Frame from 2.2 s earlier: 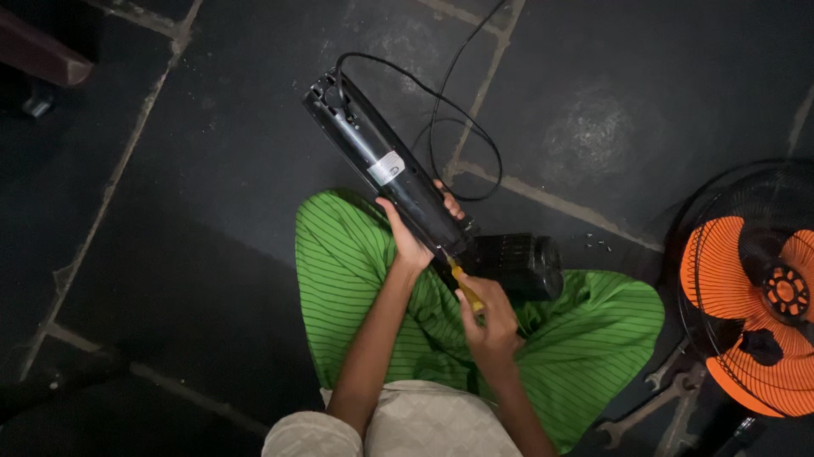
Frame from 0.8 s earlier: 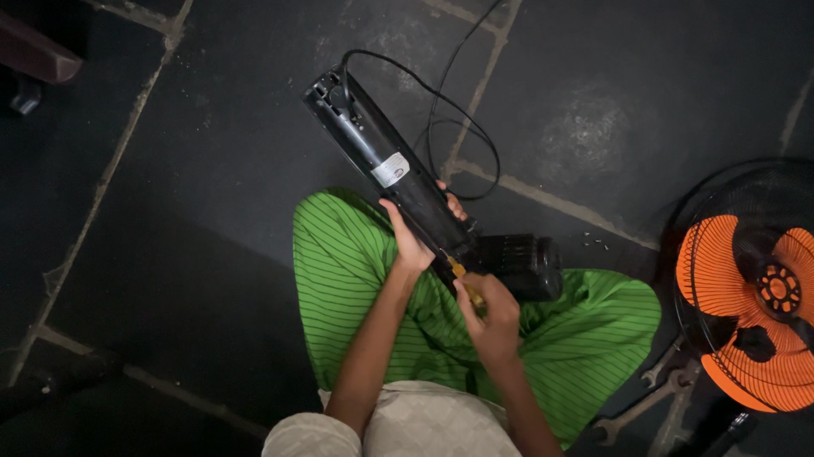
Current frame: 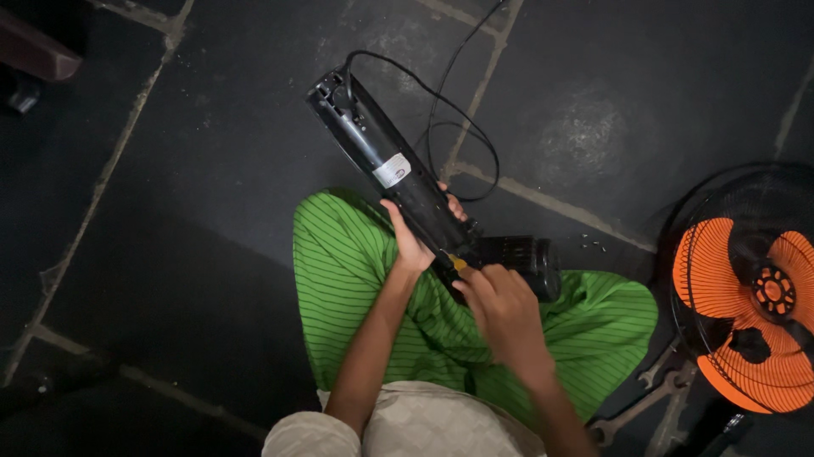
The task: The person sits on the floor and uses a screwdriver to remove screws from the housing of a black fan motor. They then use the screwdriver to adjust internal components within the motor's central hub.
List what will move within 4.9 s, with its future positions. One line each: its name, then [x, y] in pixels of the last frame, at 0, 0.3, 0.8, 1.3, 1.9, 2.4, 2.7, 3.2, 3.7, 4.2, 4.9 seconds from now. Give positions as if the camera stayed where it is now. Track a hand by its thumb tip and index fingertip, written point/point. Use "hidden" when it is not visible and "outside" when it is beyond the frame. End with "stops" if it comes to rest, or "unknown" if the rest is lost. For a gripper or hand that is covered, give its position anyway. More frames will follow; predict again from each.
right hand: [459, 287]/[465, 272] [485, 293]/[468, 268] [471, 269]/[482, 258] [450, 290]/[456, 263] [459, 265]/[473, 249] [479, 286]/[485, 272] [474, 287]/[480, 276] [475, 286]/[484, 270] [480, 277]/[490, 262] [474, 280]/[482, 247] [462, 276]/[482, 263]

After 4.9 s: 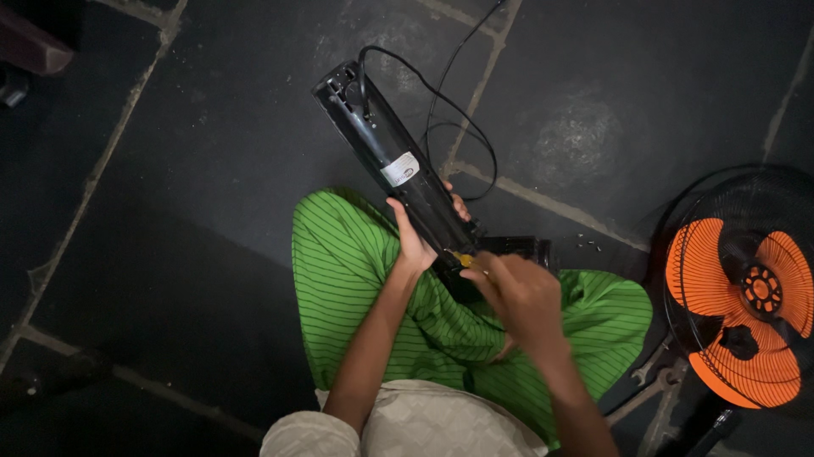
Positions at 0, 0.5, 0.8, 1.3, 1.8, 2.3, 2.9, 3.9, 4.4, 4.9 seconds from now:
black fan motor with neck housing and cord: [422, 197] [423, 196] [422, 196] [422, 199] [432, 211] [488, 228] [636, 341] [475, 176] [433, 149] [403, 144]
yellow-handled screwdriver: [469, 261] [469, 265] [471, 265] [494, 263] [520, 287] [517, 316] hidden [528, 309] [511, 278] [501, 271]
left hand: [382, 199]/[449, 190] [381, 198]/[450, 189] [381, 198]/[450, 189] [380, 199]/[448, 190] [390, 205]/[452, 194] [458, 234]/[503, 226] [661, 412]/[643, 315] [446, 143]/[504, 165] [386, 120]/[457, 148] [351, 116]/[421, 136]
right hand: [463, 276]/[483, 262] [483, 282]/[473, 263] [464, 277]/[491, 274] [503, 255]/[522, 281] [509, 272]/[514, 258] [519, 298]/[529, 272] [603, 336]/[590, 305] [534, 280]/[530, 266] [506, 260]/[513, 248] [478, 258]/[491, 252]

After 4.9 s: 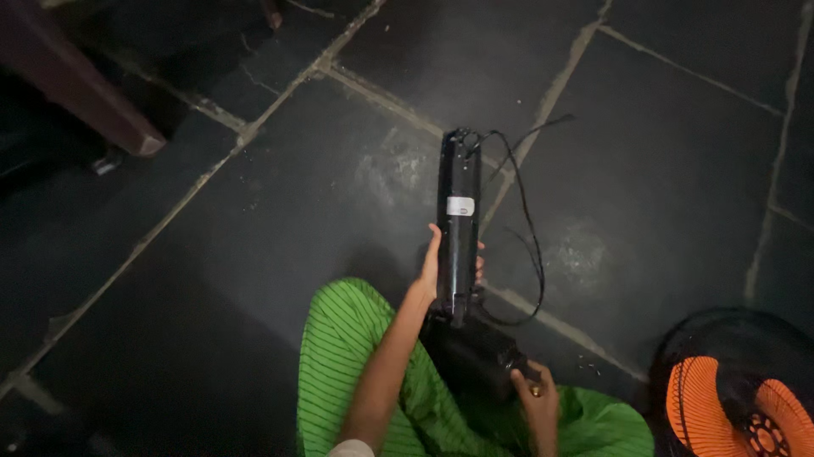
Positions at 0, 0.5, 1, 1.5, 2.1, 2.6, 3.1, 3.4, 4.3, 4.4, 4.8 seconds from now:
black fan motor with neck housing and cord: [459, 254] [464, 254] [460, 260] [460, 263] [492, 297] [490, 290] [491, 288] [496, 285] [529, 288] [532, 288] [535, 302]
yellow-handled screwdriver: [535, 390] [528, 398] [524, 401] [528, 403] [574, 433] hidden hidden hidden hidden hidden hidden
left hand: [425, 224]/[480, 249] [431, 221]/[488, 249] [431, 241]/[477, 256] [431, 246]/[478, 267] [467, 270]/[505, 301] [473, 272]/[503, 296] [474, 268]/[503, 294] [475, 267]/[509, 295] [513, 271]/[530, 302] [519, 275]/[528, 303] [468, 303]/[455, 290]
right hand: [514, 372]/[525, 369] [505, 381]/[517, 378] [501, 385]/[526, 371] [504, 389]/[520, 379] [566, 418]/[563, 411] outside outside outside [486, 411]/[533, 379] [489, 410]/[533, 378] [498, 412]/[534, 383]

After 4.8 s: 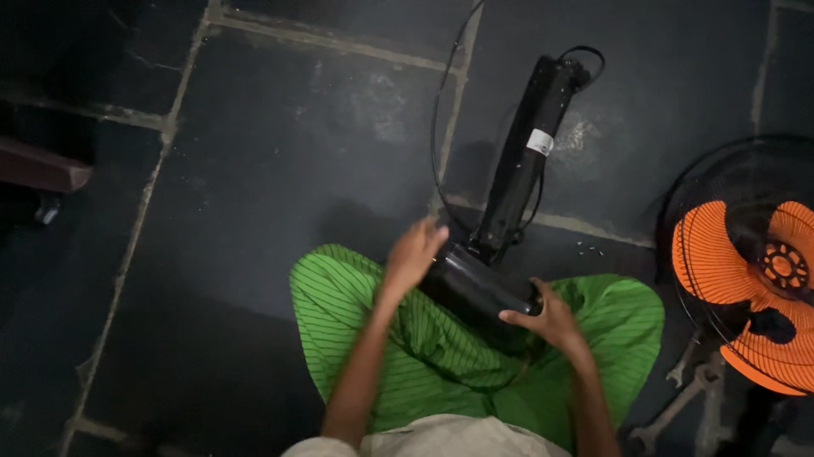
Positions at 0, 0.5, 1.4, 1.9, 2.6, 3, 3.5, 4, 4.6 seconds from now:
black fan motor with neck housing and cord: [511, 203] [509, 204] [518, 216] [514, 214] [512, 209] [516, 214] [518, 210] [482, 197] [492, 201]
yellow-handled screwdriver: hidden [534, 300] [544, 293] [549, 319] [515, 303] [518, 307] [538, 347] [533, 344] [526, 293]
left hand: [443, 231]/[429, 220] [439, 258]/[434, 257] [446, 269]/[435, 257] [438, 254]/[437, 246] [443, 244]/[444, 234] [422, 226]/[419, 222] [434, 197]/[448, 210] [445, 217]/[452, 220] [492, 261]/[493, 258]
right hand: [505, 318]/[535, 277] [500, 312]/[526, 277] [512, 295]/[530, 277] [470, 287]/[502, 250] [454, 283]/[475, 225] [452, 286]/[477, 227] [476, 299]/[513, 256] [469, 301]/[500, 256] [508, 287]/[509, 267]

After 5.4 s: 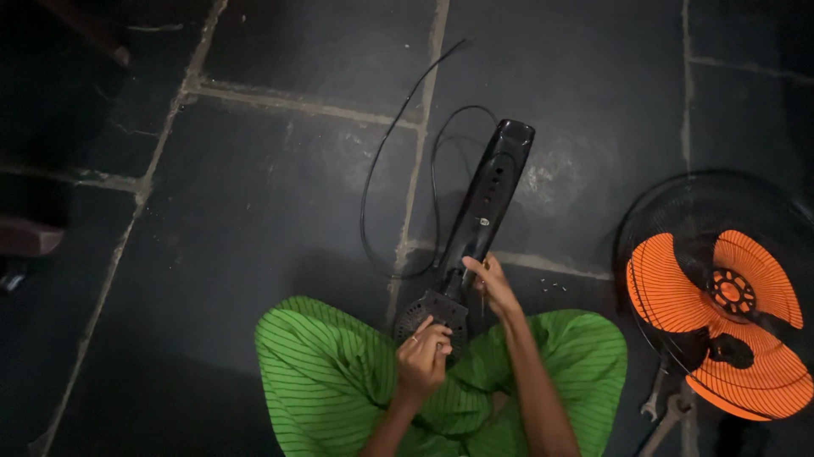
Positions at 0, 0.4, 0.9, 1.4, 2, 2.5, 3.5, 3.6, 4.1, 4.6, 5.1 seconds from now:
black fan motor with neck housing and cord: [472, 241] [461, 239] [457, 240] [453, 251] [448, 247] [450, 250] [443, 261] [439, 259] [422, 260] [425, 254] [431, 254]
yellow-handled screwdriver: [485, 282] [477, 279] [474, 282] [513, 265] [451, 340] [463, 345] [593, 313] [589, 310] [588, 315] [518, 341] [505, 338]
small metal screw: hidden hidden hidden hidden hidden hidden hidden hidden hidden [491, 321] [466, 321]
left hand: [444, 337]/[443, 344] [445, 339]/[445, 346] [447, 344]/[440, 329] [423, 358]/[395, 327] [400, 326]/[403, 300] [399, 328]/[403, 302] [409, 313]/[418, 306] [410, 316]/[420, 307] [406, 316]/[416, 304] [417, 316]/[426, 301] [426, 321]/[438, 308]
right hand: [465, 258]/[468, 255] [456, 256]/[457, 251] [464, 252]/[461, 248] [496, 252]/[497, 239] [423, 347]/[438, 318] [432, 347]/[437, 322] [539, 289]/[553, 282] [539, 285]/[552, 278] [538, 276]/[542, 273] [499, 332]/[495, 309] [480, 331]/[473, 317]

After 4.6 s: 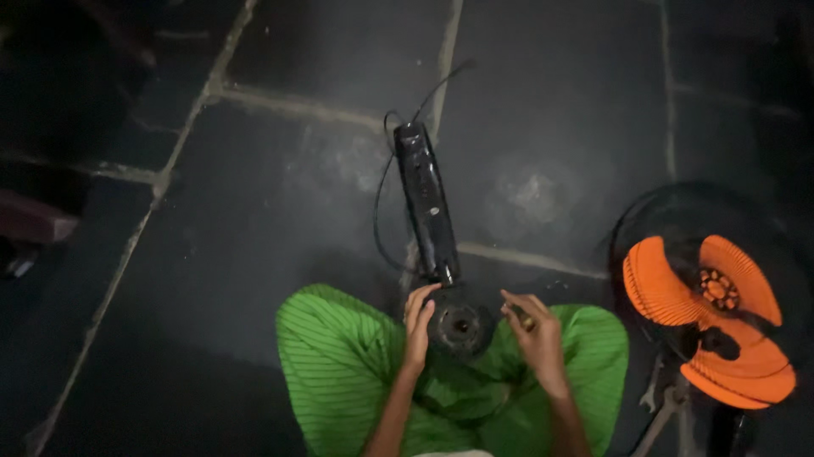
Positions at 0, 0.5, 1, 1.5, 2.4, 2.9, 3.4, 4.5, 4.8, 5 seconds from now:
yellow-handled screwdriver: [525, 321] [513, 319] [519, 339] [507, 344] [510, 330] [550, 331] [522, 327] [517, 311] [504, 317] [498, 313]
small metal screw: [504, 302] [480, 303] [481, 318] [480, 324] [480, 329] [481, 320] stops
right hand: [507, 314]/[504, 293] [489, 313]/[483, 301] [496, 332]/[489, 320] [497, 338]/[492, 308] [489, 334]/[502, 316] [552, 337]/[559, 322] [522, 330]/[529, 318] [519, 312]/[521, 294] [496, 328]/[492, 310] [492, 328]/[492, 313]

